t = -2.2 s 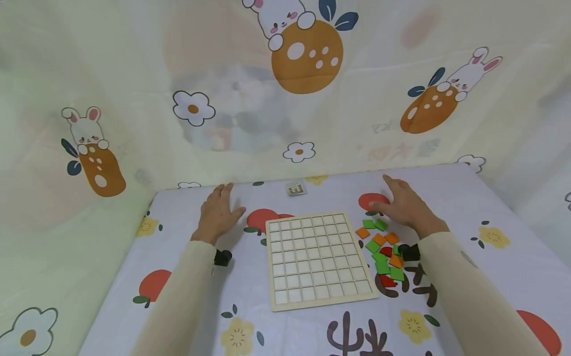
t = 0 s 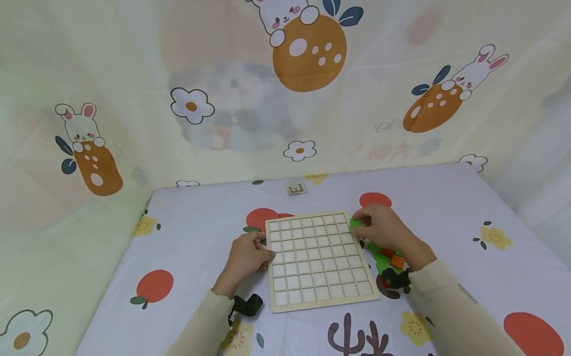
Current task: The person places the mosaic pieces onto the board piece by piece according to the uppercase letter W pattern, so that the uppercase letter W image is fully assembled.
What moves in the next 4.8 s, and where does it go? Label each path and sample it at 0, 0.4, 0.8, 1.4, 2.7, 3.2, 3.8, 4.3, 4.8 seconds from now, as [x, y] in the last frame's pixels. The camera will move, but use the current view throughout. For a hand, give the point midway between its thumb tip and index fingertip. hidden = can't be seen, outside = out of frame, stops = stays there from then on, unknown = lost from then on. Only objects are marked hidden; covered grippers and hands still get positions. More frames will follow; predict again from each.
green square tile: [355, 224] [344, 231] [337, 236] stops
right hand: [360, 225] [349, 231] [345, 236] [347, 240] [341, 237] [341, 237] [341, 236] [344, 236] [365, 231]

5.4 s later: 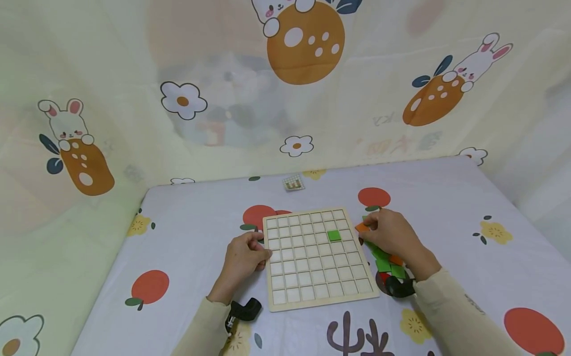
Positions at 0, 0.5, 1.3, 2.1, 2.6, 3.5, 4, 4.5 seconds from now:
right hand: [367, 228] [352, 231] [350, 231] [364, 227] stops

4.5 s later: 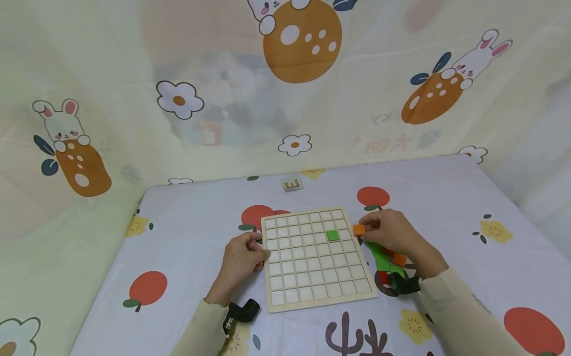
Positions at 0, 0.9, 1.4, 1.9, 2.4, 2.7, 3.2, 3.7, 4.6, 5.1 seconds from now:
orange square tile: [359, 229] [341, 241] [337, 243] stops
right hand: [367, 229] [351, 240] [348, 242] [346, 243] [346, 243] [344, 244] [345, 244] [345, 244] [348, 235] [377, 233]

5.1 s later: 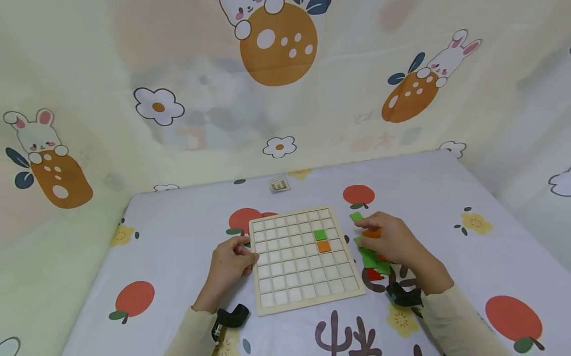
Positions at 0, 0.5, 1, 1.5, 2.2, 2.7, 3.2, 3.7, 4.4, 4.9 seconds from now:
green square tile: [369, 261] [369, 261] [369, 261] [362, 257] [354, 256] [345, 254] [332, 254] [329, 257] stops
right hand: [362, 231] [372, 253] [374, 260] [366, 250] [360, 255] [353, 253] [340, 254] [337, 256] stops

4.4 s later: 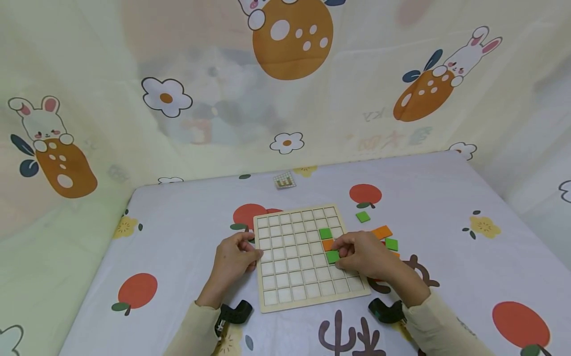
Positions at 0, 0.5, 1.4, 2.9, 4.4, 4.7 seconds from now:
red mosaic tile: hidden hidden hidden [378, 275] [370, 282] [368, 282]
right hand: [342, 255] [342, 256] [343, 256] [381, 276] [377, 285] [371, 280]

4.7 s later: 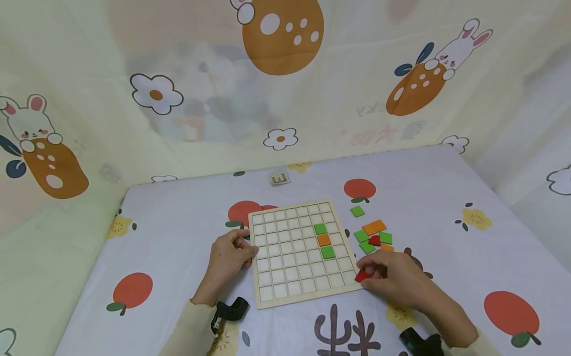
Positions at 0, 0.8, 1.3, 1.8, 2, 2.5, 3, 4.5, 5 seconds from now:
red mosaic tile: [362, 276] [360, 277] [363, 275] [362, 276] [361, 275] [361, 281] [361, 283] [339, 262] [332, 262]
right hand: [366, 274] [366, 276] [367, 274] [363, 273] [361, 272] [363, 279] [365, 281] [344, 263] [337, 264]

